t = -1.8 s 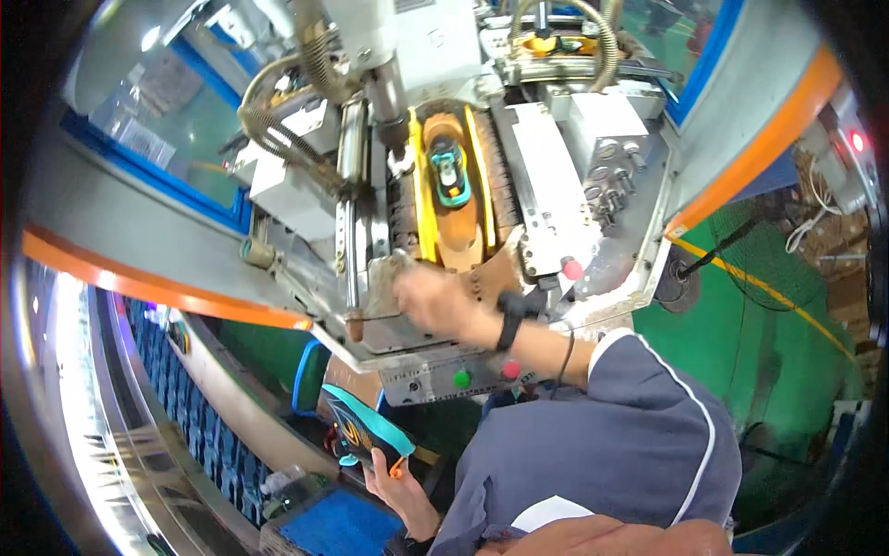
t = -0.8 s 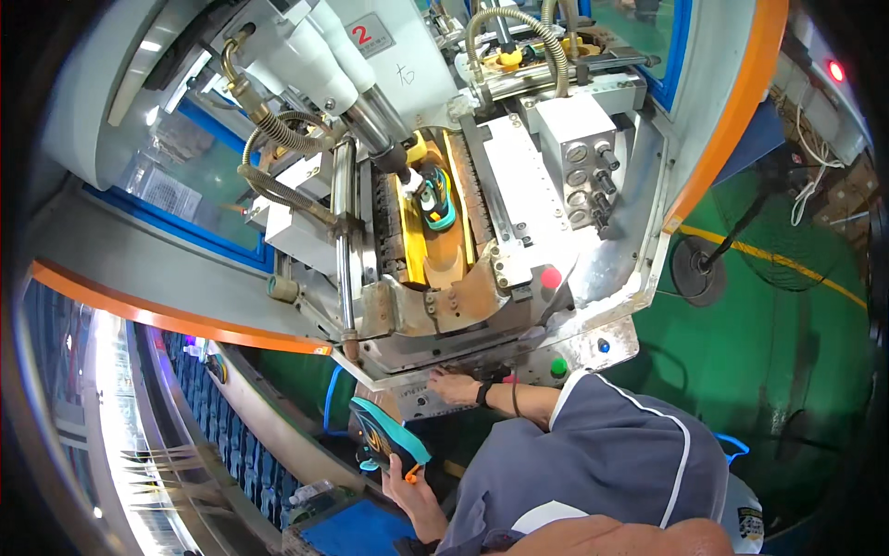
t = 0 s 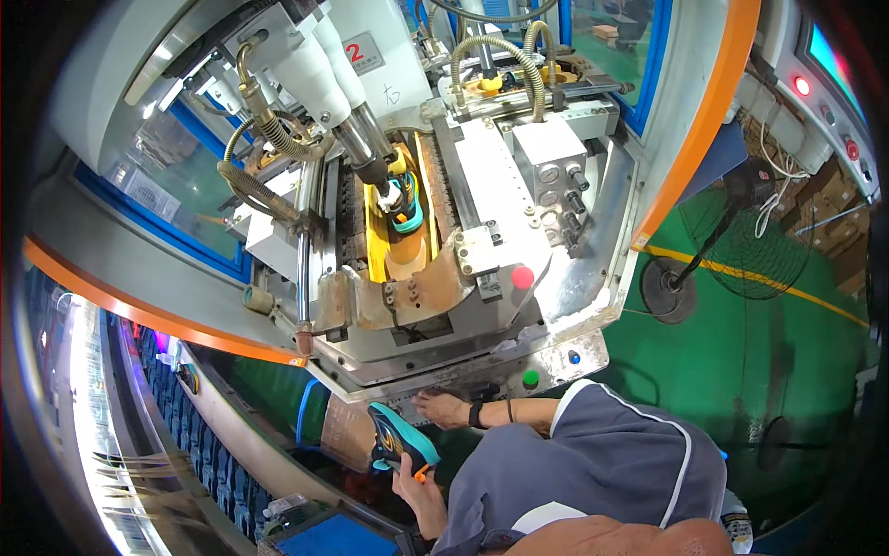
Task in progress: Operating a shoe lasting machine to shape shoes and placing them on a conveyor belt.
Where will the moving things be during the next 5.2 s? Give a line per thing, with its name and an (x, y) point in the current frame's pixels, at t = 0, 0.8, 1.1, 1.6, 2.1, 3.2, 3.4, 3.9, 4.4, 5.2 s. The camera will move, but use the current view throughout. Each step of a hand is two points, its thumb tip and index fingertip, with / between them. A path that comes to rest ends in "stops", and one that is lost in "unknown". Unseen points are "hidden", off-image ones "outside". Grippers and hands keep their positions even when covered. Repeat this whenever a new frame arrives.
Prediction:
black and teal sneaker: (401, 439) (417, 432) (415, 460) outside outside outside outside hidden hidden hidden
black and teal sneaker: hidden hidden hidden hidden hidden hidden hidden hidden outside (673, 284)
left hand: (404, 457)/(403, 451) (416, 451)/(414, 446) (428, 471)/(421, 464) outside outside outside unknown
right hand: (435, 420)/(420, 409) (438, 424)/(431, 415) (440, 408)/(438, 406) (413, 463)/(392, 461) (285, 536)/(266, 522) (279, 514)/(282, 499) (283, 525)/(288, 510) (287, 546)/(290, 536) outside (690, 301)/(687, 268)

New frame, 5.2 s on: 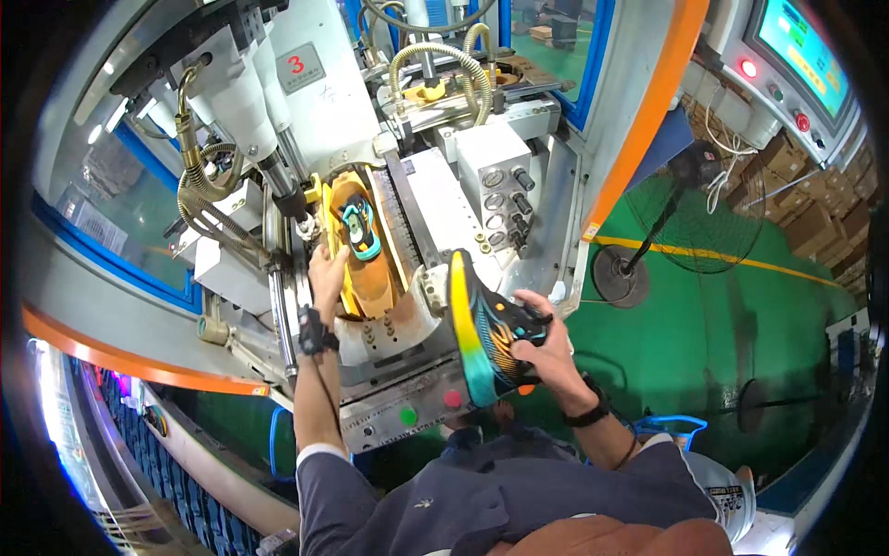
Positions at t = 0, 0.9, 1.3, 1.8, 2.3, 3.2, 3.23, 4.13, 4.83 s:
black and teal sneaker: (360, 227) (350, 265) (291, 406) (306, 468) (321, 473) (344, 482) (344, 480) (383, 501) outside
black and teal sneaker: (489, 328) (456, 212) (367, 230) (345, 234) (345, 234) (345, 234) (345, 234) (345, 234) hidden
left hand: (345, 248)/(327, 244) (345, 280)/(351, 278) (297, 447)/(288, 432) (321, 496)/(315, 487) (337, 497)/(331, 488) (355, 506)/(352, 500) (355, 504)/(352, 498) (400, 511)/(387, 509) outside
right hand: (509, 345)/(517, 298) (468, 209)/(483, 185) (364, 210)/(375, 200) (321, 186)/(325, 168) (236, 112)/(245, 81) (390, 413)/(379, 403) (389, 415)/(379, 404) (390, 499)/(370, 487) outside

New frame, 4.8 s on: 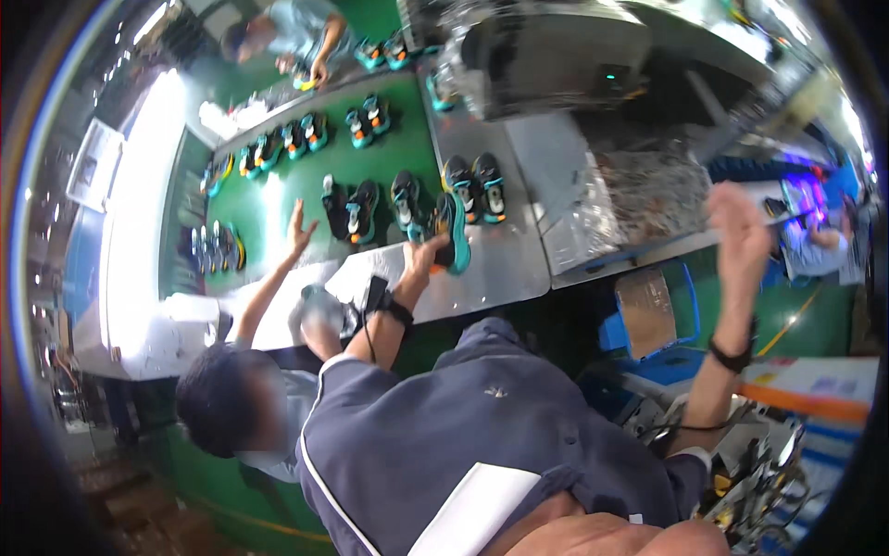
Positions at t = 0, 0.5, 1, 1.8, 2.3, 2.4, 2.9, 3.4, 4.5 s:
black and teal sneaker: (449, 231) (422, 184) (424, 185) hidden hidden hidden hidden hidden (427, 206)
black and teal sneaker: hidden hidden hidden (669, 545) (669, 545) (673, 546) (667, 536) (711, 413) (488, 264)
black and teal sneaker: hidden hidden hidden (703, 461) outside outside outside (664, 533) hidden
left hand: (446, 240)/(444, 238) (440, 210)/(417, 206) (442, 216)/(422, 214) (710, 433)/(708, 448) (659, 555)/(669, 541) (661, 555)/(670, 539) (672, 534)/(674, 530) (706, 413)/(711, 399) (483, 270)/(476, 265)

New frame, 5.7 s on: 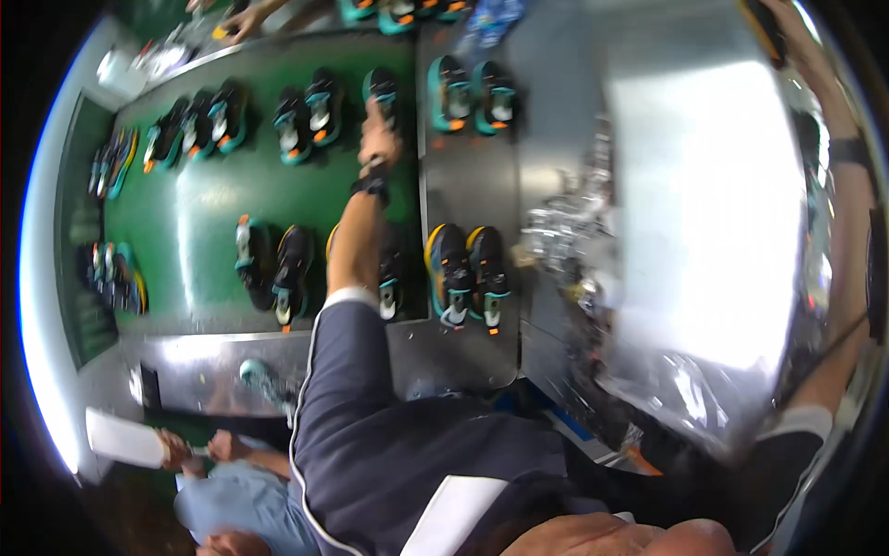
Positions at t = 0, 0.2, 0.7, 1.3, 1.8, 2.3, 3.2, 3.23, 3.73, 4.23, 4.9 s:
black and teal sneaker: hidden hidden hidden outside outside outside (574, 517) (569, 515) (446, 349) (392, 253) (383, 272)
black and teal sneaker: (767, 28) (795, 141) (736, 500) outside outside outside outside outside hidden hidden hidden
left hand: (394, 130)/(375, 99) (398, 183)/(374, 156) (634, 453)/(630, 458) outside/(591, 555) outside/(565, 545) (581, 555)/(579, 549) (551, 499)/(549, 493) (546, 497)/(544, 490) (430, 341)/(420, 328) (391, 282)/(366, 260) (386, 282)/(368, 260)
right hand: outside (792, 90)/(797, 89) (718, 495)/(752, 476) outside outside outside (545, 492)/(548, 490) (544, 492)/(548, 489) (637, 481)/(640, 478) (842, 228)/(850, 202) (809, 173)/(826, 159)

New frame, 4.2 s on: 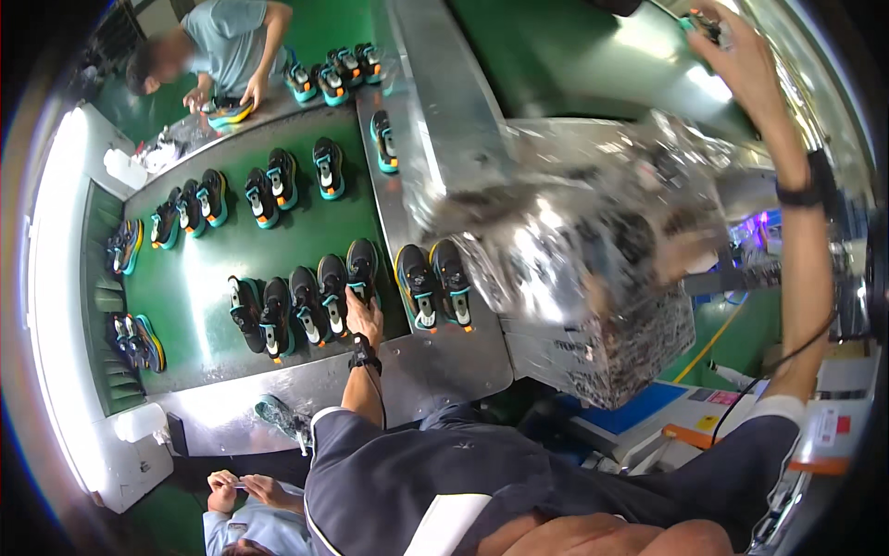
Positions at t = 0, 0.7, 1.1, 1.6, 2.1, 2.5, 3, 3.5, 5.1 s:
black and teal sneaker: hidden hidden hidden hidden outside outside (647, 510) (637, 494) (498, 433)
black and teal sneaker: (361, 272) (354, 292) (345, 269) stops
black and teal sneaker: hidden (639, 31) (816, 299) outside outside outside outside outside hidden
left hand: (372, 302)/(347, 287) (367, 302)/(346, 284) (563, 391)/(573, 382) (651, 545)/(645, 547) outside (622, 555)/(625, 549) (653, 508)/(652, 496) (645, 490)/(641, 485) (493, 438)/(487, 430)
right hand: (698, 38)/(694, 12) (660, 32)/(675, 10) (847, 290)/(846, 271) outside outside outside outside (617, 530)/(616, 531) (621, 481)/(625, 463)

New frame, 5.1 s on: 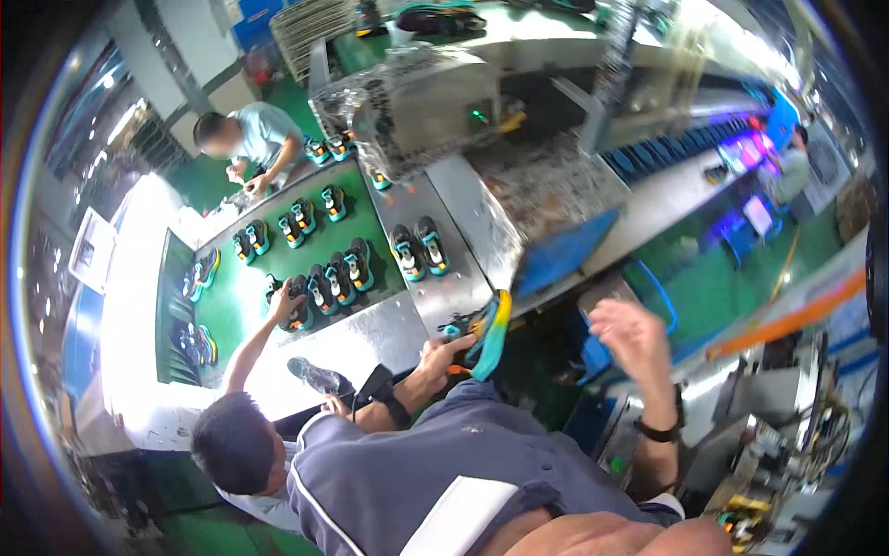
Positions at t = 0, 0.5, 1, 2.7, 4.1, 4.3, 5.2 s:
black and teal sneaker: (481, 336) (368, 216) (354, 194) hidden hidden hidden (337, 220)
black and teal sneaker: hidden hidden hidden (701, 551) (562, 435) (521, 413) (369, 288)
black and teal sneaker: hidden (442, 16) (438, 20) outside (694, 550) (694, 550) hidden
left hand: (473, 337)/(472, 338) (369, 220)/(372, 226) (361, 230)/(348, 226) outside/(698, 543) (553, 438)/(552, 429) (510, 416)/(509, 408) (381, 304)/(360, 299)
right hand: (606, 323)/(603, 302) (462, 10)/outside (437, 23)/(429, 11) outside (613, 476)/(616, 473) (618, 472)/(621, 468) unknown

